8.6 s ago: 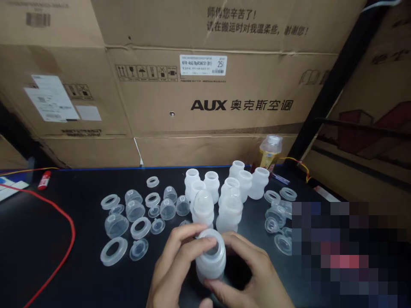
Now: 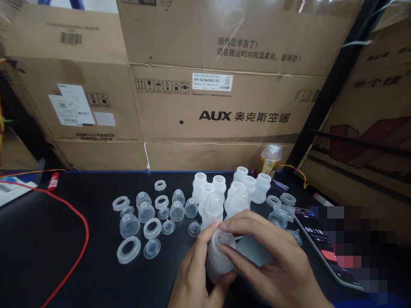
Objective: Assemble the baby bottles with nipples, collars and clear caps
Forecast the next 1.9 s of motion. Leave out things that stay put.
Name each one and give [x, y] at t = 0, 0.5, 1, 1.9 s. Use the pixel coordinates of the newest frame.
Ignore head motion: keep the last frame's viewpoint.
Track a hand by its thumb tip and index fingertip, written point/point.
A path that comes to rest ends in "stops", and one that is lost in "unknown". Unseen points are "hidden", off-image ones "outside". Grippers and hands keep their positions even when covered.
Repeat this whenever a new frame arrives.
left hand: [225, 266]/[217, 226] [219, 264]/[219, 227] [220, 266]/[221, 230] [226, 251]/[235, 235]
right hand: [225, 241]/[223, 238] [229, 251]/[230, 256] [227, 256]/[233, 256] [225, 263]/[233, 243]

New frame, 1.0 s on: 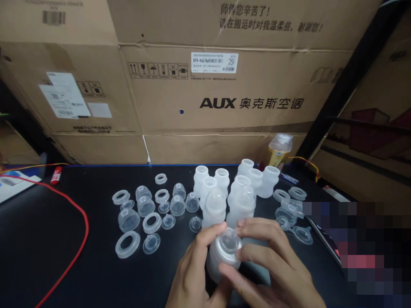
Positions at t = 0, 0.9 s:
left hand: [221, 265]/[222, 228] [227, 254]/[237, 237]
right hand: [228, 257]/[235, 259] [226, 264]/[235, 244]

